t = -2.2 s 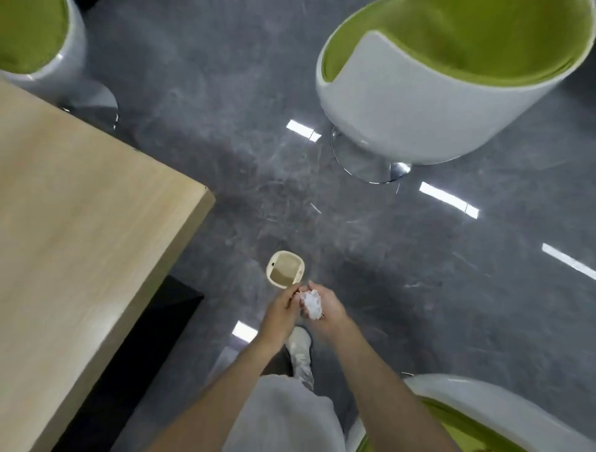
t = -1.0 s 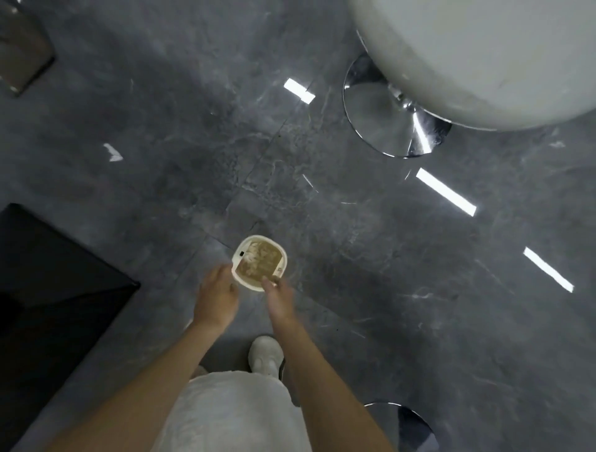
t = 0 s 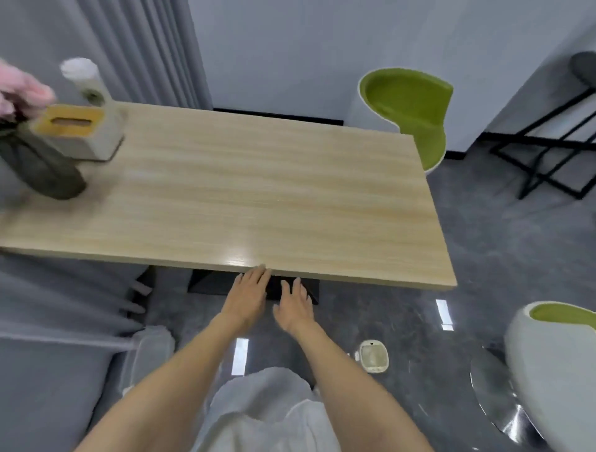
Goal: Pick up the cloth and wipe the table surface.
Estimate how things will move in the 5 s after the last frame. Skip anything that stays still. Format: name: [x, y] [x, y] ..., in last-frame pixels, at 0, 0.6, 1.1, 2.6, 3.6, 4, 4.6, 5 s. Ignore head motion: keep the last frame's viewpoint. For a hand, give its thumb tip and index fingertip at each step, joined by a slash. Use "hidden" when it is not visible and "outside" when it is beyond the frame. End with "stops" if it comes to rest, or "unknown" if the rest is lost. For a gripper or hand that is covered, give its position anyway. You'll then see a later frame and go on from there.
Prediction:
blue and white cloth: hidden hidden [102, 408] outside [167, 188] [282, 163] [368, 201] [388, 213]
left hand: [262, 288]/[267, 262] [18, 414]/outside [117, 423]/[103, 424] outside [142, 192]/[157, 184] [270, 141]/[273, 157] [368, 204]/[366, 193] [379, 214]/[383, 209]
right hand: [277, 302]/[286, 278] [71, 384]/[65, 360] [124, 393]/[114, 389] outside [164, 174]/[162, 179] [286, 166]/[282, 156] [388, 223]/[391, 215] [421, 278]/[434, 262]

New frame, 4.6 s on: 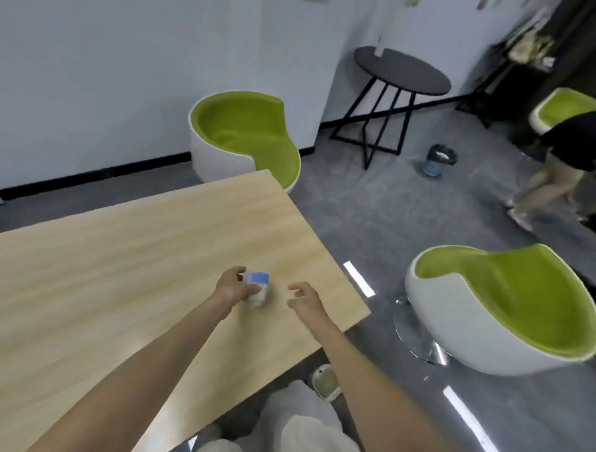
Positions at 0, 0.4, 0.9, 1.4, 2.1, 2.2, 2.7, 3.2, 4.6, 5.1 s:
blue and white cloth: [256, 286] [282, 279] [268, 304] [331, 322] [334, 285] [371, 309] [342, 280] [302, 231] [306, 216] [261, 178]
left hand: [259, 292]/[250, 274] [274, 285]/[275, 278] [264, 318]/[271, 303] [332, 327]/[335, 320] [331, 293]/[336, 288] [365, 312]/[369, 314] [333, 284]/[345, 277] [296, 237]/[303, 230] [297, 215]/[303, 218] [257, 181]/[262, 176]
right hand: [289, 304]/[287, 291] [342, 334]/[345, 307] [344, 332]/[346, 308] [361, 322]/[362, 298] [379, 329]/[378, 295] [378, 327]/[382, 295] [371, 316]/[376, 294] [342, 288]/[351, 275] [298, 237]/[304, 229] [283, 235]/[287, 227]

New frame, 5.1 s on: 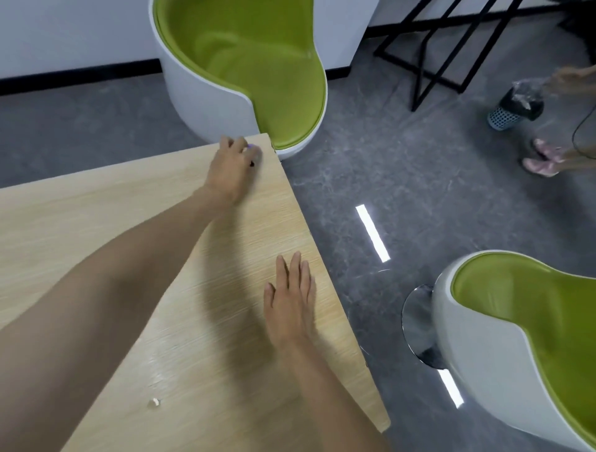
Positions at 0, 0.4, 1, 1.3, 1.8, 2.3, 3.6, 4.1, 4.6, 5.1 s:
blue and white cloth: [251, 155] [264, 147] [215, 155] [178, 170] [167, 164] [250, 268] [319, 367] [268, 363] [274, 373] [207, 434]
left hand: [243, 161]/[252, 151] [260, 155]/[268, 142] [212, 160]/[214, 149] [178, 181]/[182, 168] [179, 164]/[180, 174] [232, 273]/[251, 261] [321, 372]/[326, 353] [250, 366]/[273, 357] [262, 391]/[279, 371] outside/[208, 424]
right hand: [271, 281]/[282, 256] [270, 285]/[282, 261] [270, 283]/[282, 254] [270, 281]/[284, 252] [269, 281]/[283, 252] [268, 281]/[282, 254] [337, 392]/[341, 356] [334, 407]/[344, 370] [353, 433]/[360, 394] [364, 447]/[358, 401]

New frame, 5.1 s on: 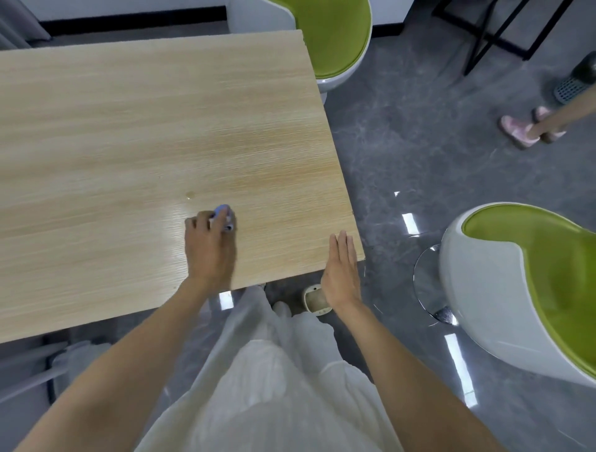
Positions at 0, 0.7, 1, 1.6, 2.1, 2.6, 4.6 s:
blue and white cloth: [223, 216] [268, 263] [158, 281] [223, 268] [214, 254] [199, 209] [190, 101]
left hand: [222, 226]/[225, 212] [257, 289]/[266, 259] [180, 299]/[167, 275] [213, 283]/[226, 260] [200, 261]/[218, 251] [185, 214]/[203, 205] [200, 109]/[202, 96]
right hand: [339, 267]/[340, 230] [289, 265]/[279, 235] [274, 264]/[275, 237] [264, 262]/[274, 236] [243, 253]/[255, 227] [245, 242]/[263, 226] [251, 175]/[268, 156]

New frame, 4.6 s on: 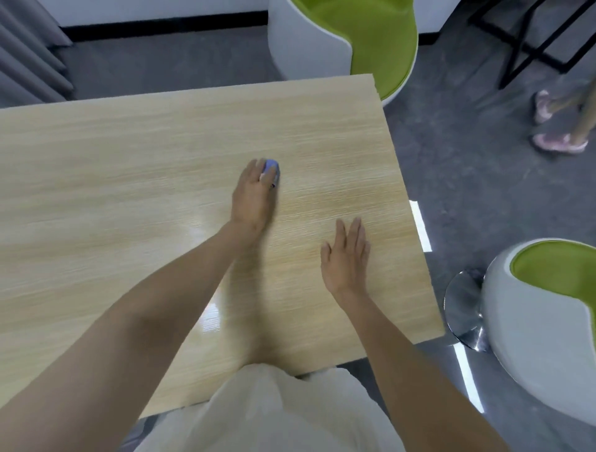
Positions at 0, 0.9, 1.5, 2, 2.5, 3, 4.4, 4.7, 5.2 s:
blue and white cloth: [271, 170] [263, 135] [256, 114] [255, 85] [175, 96] [186, 117] [178, 181] [252, 190] [249, 219]
left hand: [283, 181]/[282, 162] [267, 151]/[269, 136] [261, 124]/[260, 115] [262, 105]/[255, 80] [190, 88]/[170, 87] [194, 126]/[194, 119] [191, 190]/[180, 175] [250, 202]/[252, 187] [240, 231]/[246, 219]
right hand: [327, 242]/[343, 220] [311, 166]/[318, 142] [296, 152]/[304, 127] [297, 151]/[304, 126] [278, 149]/[288, 124] [256, 168]/[260, 142] [262, 178]/[266, 150] [269, 216]/[275, 187] [269, 247]/[276, 217]

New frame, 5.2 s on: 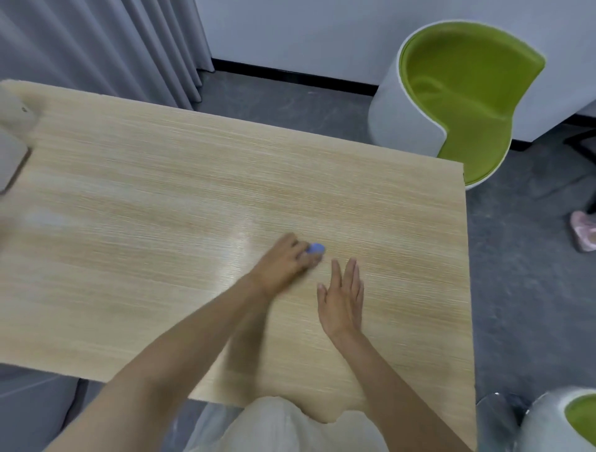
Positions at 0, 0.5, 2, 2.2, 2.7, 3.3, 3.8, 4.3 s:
blue and white cloth: [315, 251] [271, 263] [183, 271] [265, 323] [251, 339] [273, 397] [241, 394] [182, 362]
left hand: [303, 258]/[312, 249] [261, 274]/[272, 264] [179, 285]/[193, 277] [258, 345]/[270, 331] [244, 364]/[255, 347] [252, 414]/[271, 389] [257, 419]/[259, 391] [178, 381]/[187, 350]
right hand: [324, 282]/[339, 257] [318, 292]/[336, 268] [298, 356]/[314, 327] [297, 366]/[314, 337] [296, 368]/[312, 338] [297, 368]/[313, 336] [299, 372]/[311, 340] [250, 364]/[261, 330]

